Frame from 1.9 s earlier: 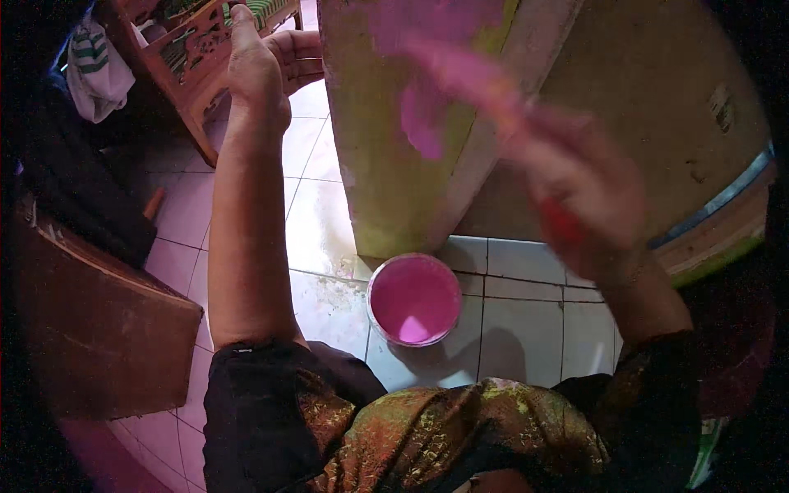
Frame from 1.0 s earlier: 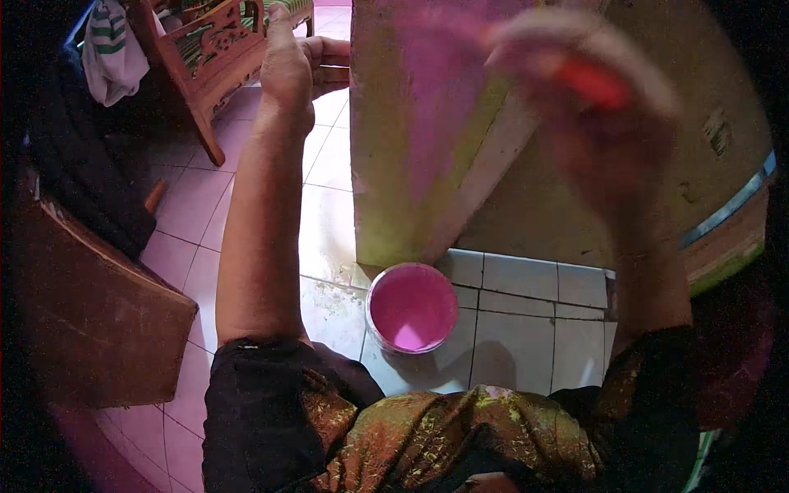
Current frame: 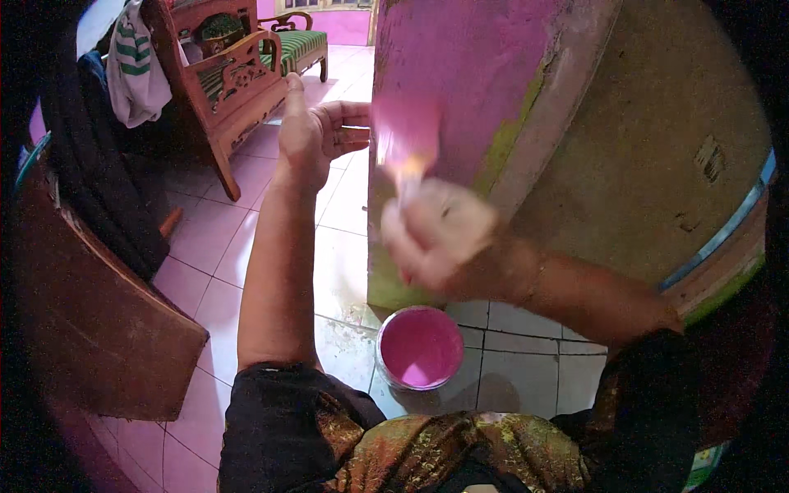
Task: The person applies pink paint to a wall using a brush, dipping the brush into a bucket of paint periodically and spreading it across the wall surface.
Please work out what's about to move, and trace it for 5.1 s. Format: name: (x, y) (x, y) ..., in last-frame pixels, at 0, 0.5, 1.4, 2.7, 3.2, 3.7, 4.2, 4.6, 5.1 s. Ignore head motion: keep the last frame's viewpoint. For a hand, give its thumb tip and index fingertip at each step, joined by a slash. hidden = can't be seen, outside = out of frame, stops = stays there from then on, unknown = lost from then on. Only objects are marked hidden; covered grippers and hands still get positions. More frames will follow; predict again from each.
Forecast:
paintbrush with red-tipped wooden handle: (409, 170) (397, 183) (388, 144) hidden (401, 238) hidden (439, 276) (578, 80) (543, 185)
left hand: (288, 77)/(371, 110) (290, 84)/(370, 111) (276, 90)/(334, 107) (282, 90)/(344, 98) (263, 90)/(326, 97) (268, 90)/(329, 98) (268, 85)/(333, 96) (287, 93)/(351, 114) (296, 90)/(367, 115)
right hand: (420, 237)/(405, 219) (424, 201)/(406, 191) (414, 163)/(399, 152) unknown

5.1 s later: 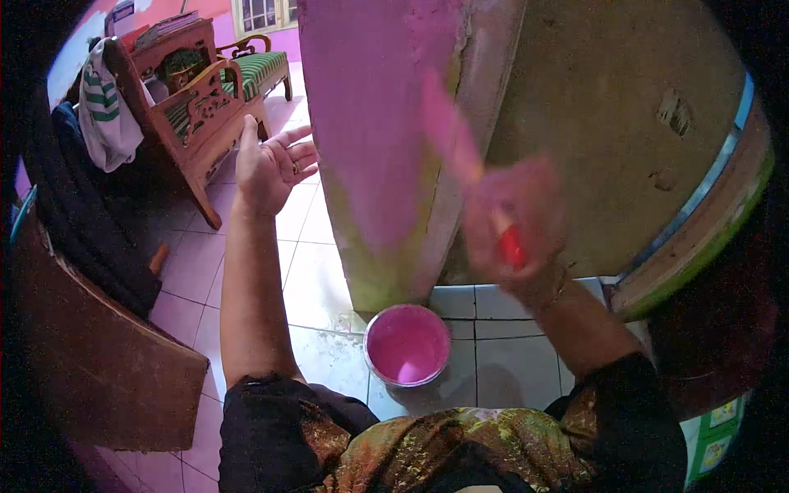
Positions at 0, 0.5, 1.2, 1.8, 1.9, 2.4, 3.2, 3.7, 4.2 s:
paintbrush with red-tipped wooden handle: (469, 166) (521, 84) (443, 211) (480, 193) (514, 139) (507, 89) (453, 38) (405, 157) outside
right hand: (473, 170)/(482, 153) (495, 131)/(508, 114) (437, 257)/(447, 246) (475, 247)/(492, 233) (498, 213)/(520, 198) (488, 189)/(503, 168) (470, 62)/(461, 49) (415, 230)/(417, 226) outside

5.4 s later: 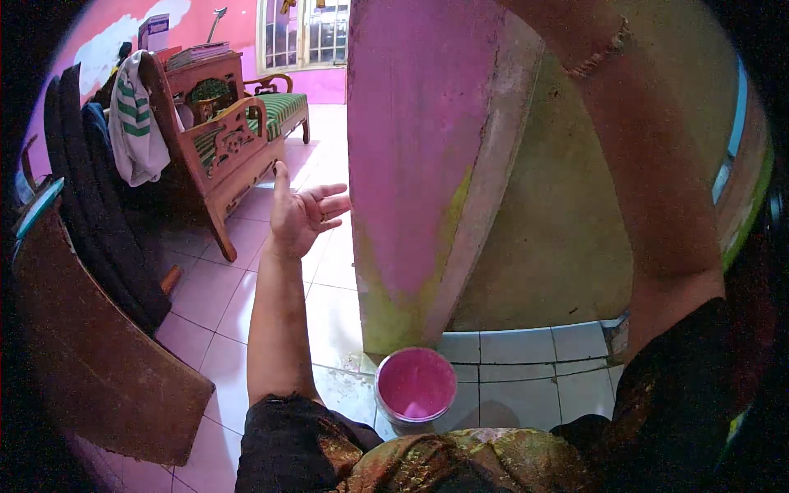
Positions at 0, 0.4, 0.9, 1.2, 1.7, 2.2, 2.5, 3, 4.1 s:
paintbrush with red-tipped wooden handle: hidden (372, 249) (421, 161) (402, 294) (482, 107) (406, 329) (422, 260) (444, 251) (444, 265)
left hand: (279, 165)/(346, 188) (264, 172)/(331, 192) (277, 169)/(341, 196) (282, 172)/(342, 199) (276, 171)/(341, 201) stops
right hand: outside (376, 302)/(379, 298) (423, 165)/(432, 158) (409, 315)/(391, 299) (488, 139)/(483, 134) (419, 359)/(410, 351) (431, 268)/(424, 264) (443, 297)/(441, 280) (447, 294)/(451, 277)

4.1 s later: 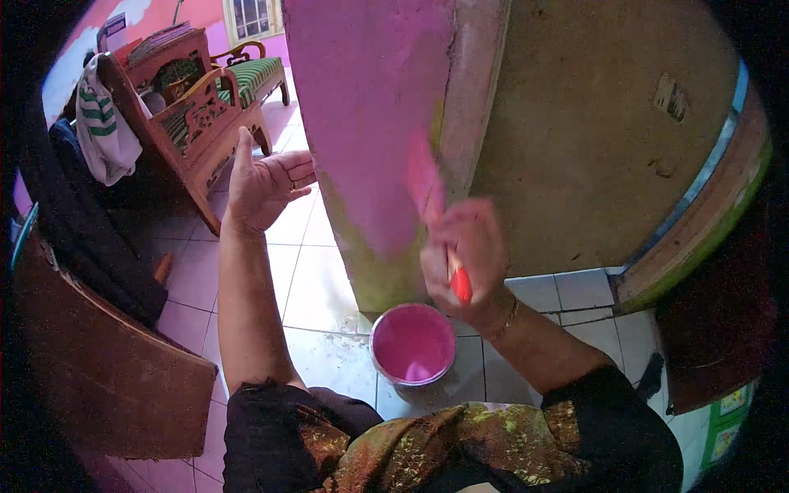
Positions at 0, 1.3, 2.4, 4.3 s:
paintbrush with red-tipped wooden handle: (435, 216) (409, 356) (426, 337) (448, 220)
right hand: (441, 249)/(445, 230) (421, 351)/(409, 351) (444, 330)/(439, 330) (457, 243)/(458, 229)

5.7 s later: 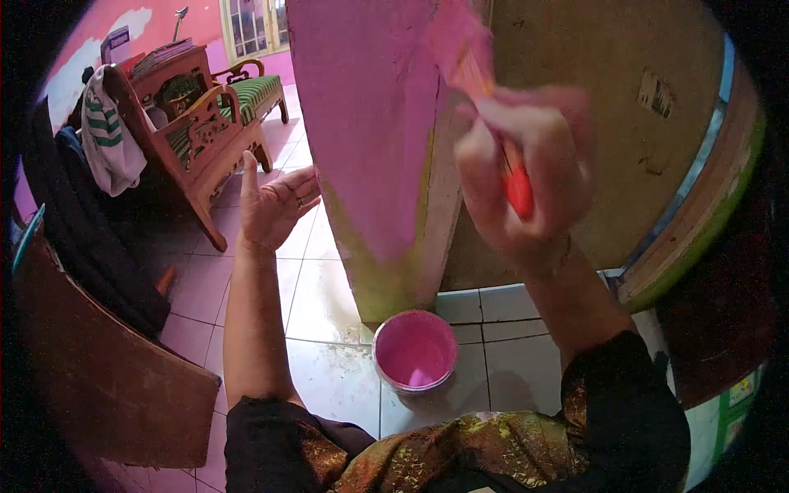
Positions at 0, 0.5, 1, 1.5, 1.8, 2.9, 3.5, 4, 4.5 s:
paintbrush with red-tipped wooden handle: (481, 89) (466, 140) (436, 235) (460, 110) (441, 234) (441, 186) (429, 128) (396, 239) (388, 140)
right hand: (479, 131)/(486, 121) (446, 212)/(453, 193) (439, 265)/(445, 263) (447, 166)/(456, 167) (443, 274)/(455, 278) (443, 231)/(447, 227) (435, 198)/(424, 192) (413, 245)/(408, 243) (400, 207)/(385, 194)

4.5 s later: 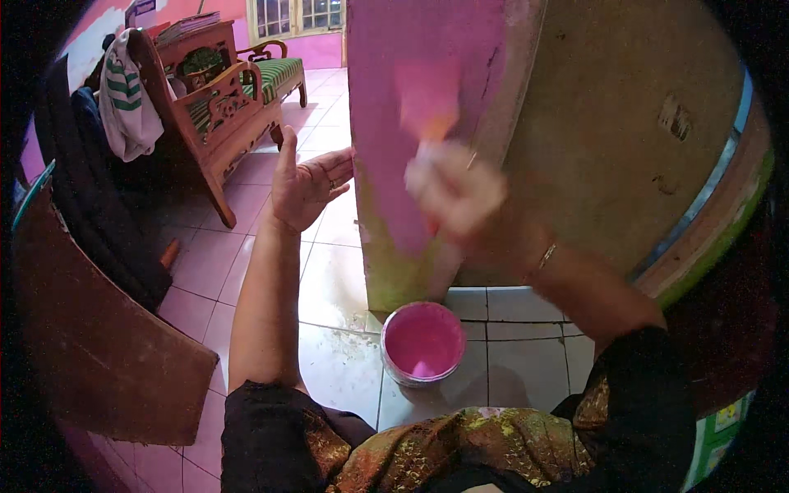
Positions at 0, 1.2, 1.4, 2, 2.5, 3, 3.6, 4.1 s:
paintbrush with red-tipped wooden handle: (432, 133) (414, 263) (420, 265) (499, 55) (432, 246) (480, 94) (488, 80) (378, 282)
right hand: (435, 198)/(424, 184) (423, 299)/(420, 291) (434, 287)/(434, 283) (499, 121)/(488, 104) (445, 268)/(439, 260) (484, 163)/(474, 149) (489, 132)/(479, 119) (390, 296)/(385, 290)

